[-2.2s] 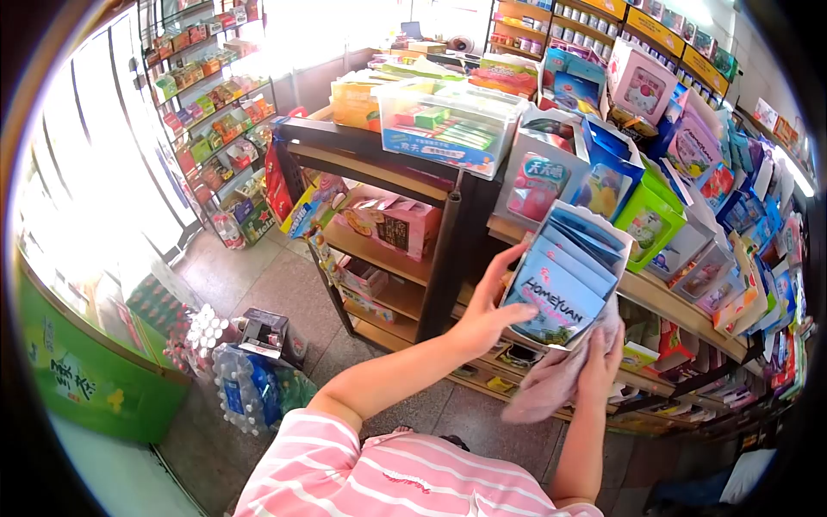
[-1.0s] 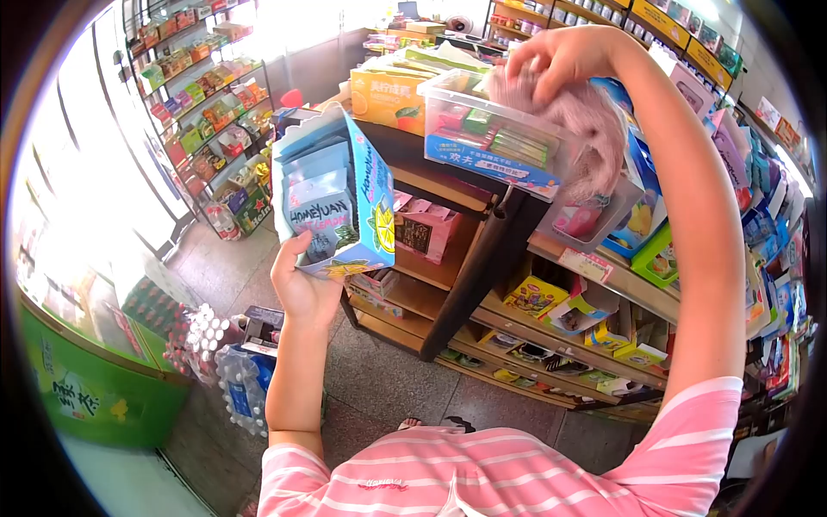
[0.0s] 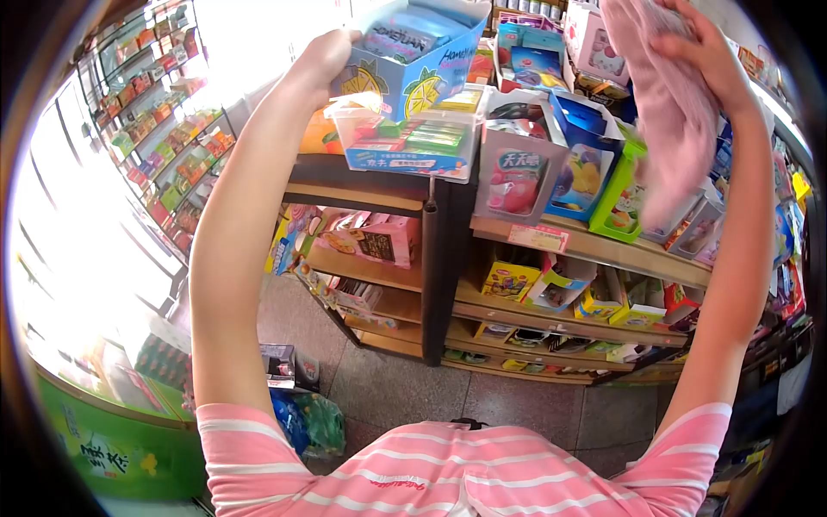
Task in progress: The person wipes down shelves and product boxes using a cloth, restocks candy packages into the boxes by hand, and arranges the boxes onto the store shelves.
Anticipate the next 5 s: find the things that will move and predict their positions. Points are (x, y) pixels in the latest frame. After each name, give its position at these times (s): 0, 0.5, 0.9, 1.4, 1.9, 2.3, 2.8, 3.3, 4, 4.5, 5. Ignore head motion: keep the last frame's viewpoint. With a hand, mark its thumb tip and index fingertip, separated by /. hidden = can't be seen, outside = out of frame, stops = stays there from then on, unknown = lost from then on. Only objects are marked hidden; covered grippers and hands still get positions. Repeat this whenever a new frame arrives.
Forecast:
pink cloth: (669, 103) (673, 230) (678, 274) (674, 294) (654, 238) (594, 198) (565, 278) (596, 285) (635, 341) (573, 354) (579, 363)
light blue lemon candy box: (411, 58) (409, 67) (405, 76) (405, 76) (405, 76) (405, 76) (405, 76) (405, 76) hidden hidden hidden
pink and white peach candy box: (519, 162) (519, 162) (519, 162) (525, 177) (531, 179) (531, 196) (529, 188) (539, 223) (533, 305) (516, 343) (521, 343)
left hand: (356, 31)/(372, 44) (365, 59)/(366, 69) (377, 36)/(353, 48) (516, 148)/(512, 133) (513, 173)/(513, 158) (520, 184)/(517, 165) (513, 232)/(523, 215) (469, 258)/(528, 242) (479, 318)/(510, 304) (480, 348)/(505, 337) (492, 347)/(517, 338)
right hand: (660, 52)/(650, 10) (685, 216)/(691, 178) (688, 272)/(696, 235) (681, 293)/(688, 259) (670, 233)/(671, 191) (593, 162)/(599, 124) (553, 246)/(560, 196) (601, 299)/(614, 267) (653, 343)/(660, 287) (573, 377)/(559, 331) (547, 356)/(536, 330)

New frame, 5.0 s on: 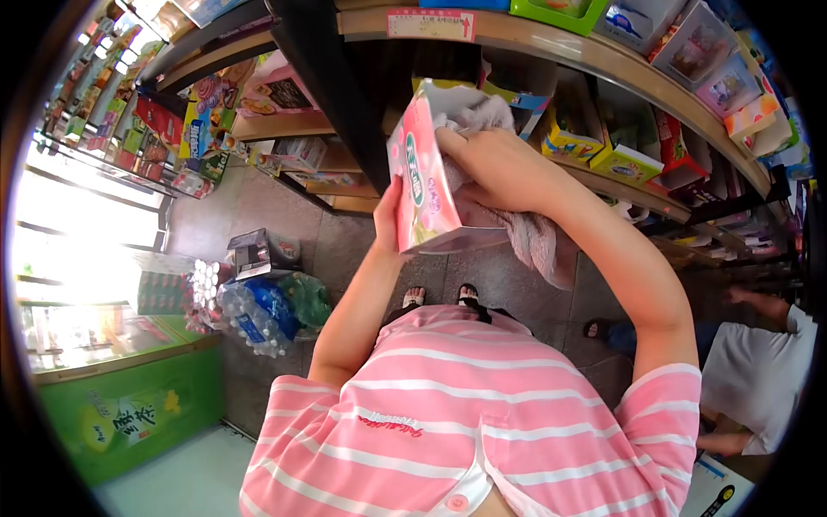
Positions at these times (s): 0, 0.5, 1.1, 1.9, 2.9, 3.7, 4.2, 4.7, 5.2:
pink cloth: (517, 194) (499, 152) (409, 144) (362, 97) (463, 66) (398, 104) (478, 179) (540, 129) (537, 209)
pink and white peach candy box: (446, 171) (434, 157) (363, 161) (321, 163) (358, 142) (360, 134) (401, 116) (448, 112) (466, 115)
left hand: (396, 173)/(434, 161) (384, 164)/(425, 144) (320, 179)/(348, 161) (280, 189)/(303, 160) (311, 184)/(343, 140) (312, 162)/(345, 132) (343, 119)/(386, 106) (382, 111)/(433, 101) (399, 118)/(448, 107)
right hand: (466, 181)/(439, 141) (488, 122)/(475, 75) (377, 165)/(359, 159) (366, 81)/(352, 70) (470, 64)/(433, 22) (371, 140)/(355, 131) (403, 141)/(396, 129) (506, 69)/(510, 21) (477, 184)/(460, 178)

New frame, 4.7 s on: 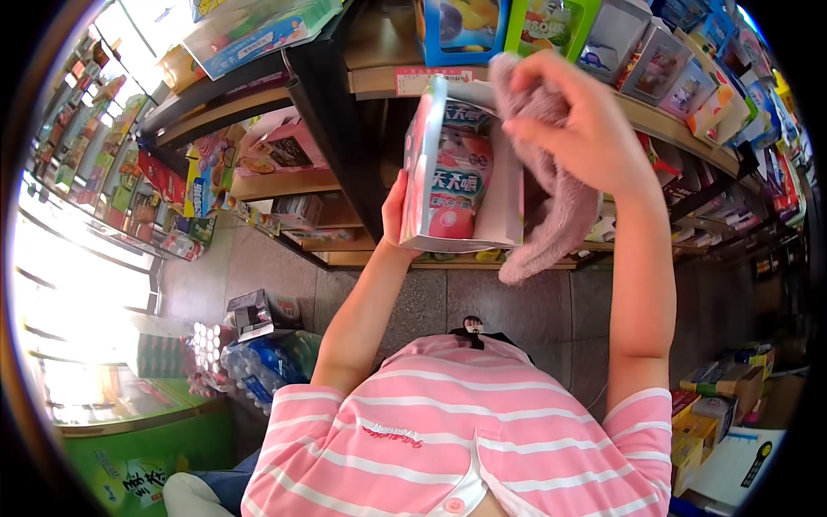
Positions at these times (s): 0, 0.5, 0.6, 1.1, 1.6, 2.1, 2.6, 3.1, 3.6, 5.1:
pink cloth: (553, 174) (547, 239) (547, 237) (567, 166) (499, 254) (501, 223) (470, 209) (461, 170) (448, 171) (377, 94)
pink and white peach candy box: (461, 165) (472, 165) (468, 167) (461, 159) (450, 156) (433, 142) (399, 153) (392, 187) (340, 208) (284, 217)
left hand: (403, 168)/(447, 156) (414, 173)/(455, 160) (418, 172)/(451, 162) (401, 168)/(447, 150) (387, 172)/(429, 155) (400, 229)/(356, 180) (401, 244)/(336, 188) (350, 230)/(374, 195) (302, 269)/(345, 225) (221, 282)/(254, 242)
right hand: (523, 129)/(525, 90) (496, 225)/(479, 222) (486, 209)/(470, 207) (571, 113)/(560, 91) (508, 172)/(476, 121) (494, 152)/(495, 95) (458, 177)/(461, 107) (452, 200)/(450, 124) (431, 130)/(428, 100) (374, 40)/(362, 20)

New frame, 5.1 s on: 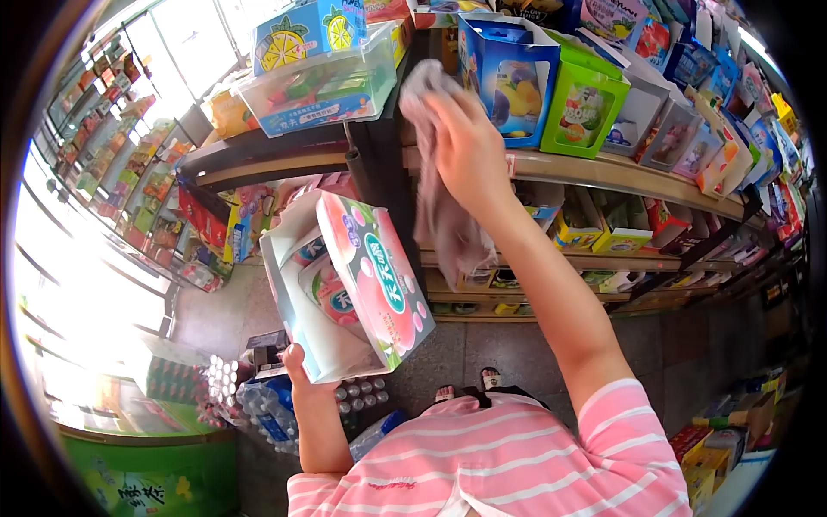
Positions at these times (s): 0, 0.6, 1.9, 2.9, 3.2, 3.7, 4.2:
pink cloth: (439, 181) (421, 186) (504, 277) (558, 108) (564, 91) (596, 194) (605, 279)
pink and white peach candy box: (346, 284) (347, 287) (423, 118) (427, 80) (424, 80) (427, 98) (427, 98)
dark blue fruit candy box: (509, 81) (509, 81) (509, 81) (494, 98) (505, 93) (539, 137) (542, 246)
left hand: (285, 341)/(313, 304) (286, 353)/(314, 306) (384, 125)/(373, 144) (475, 134)/(463, 83) (465, 137)/(454, 94) (450, 195)/(477, 181) (488, 236)/(527, 234)
right hand: (437, 127)/(428, 106) (428, 138)/(407, 117) (475, 184)/(493, 157) (519, 66)/(503, 15) (559, 57)/(547, 8) (597, 230)/(599, 192) (611, 307)/(626, 263)

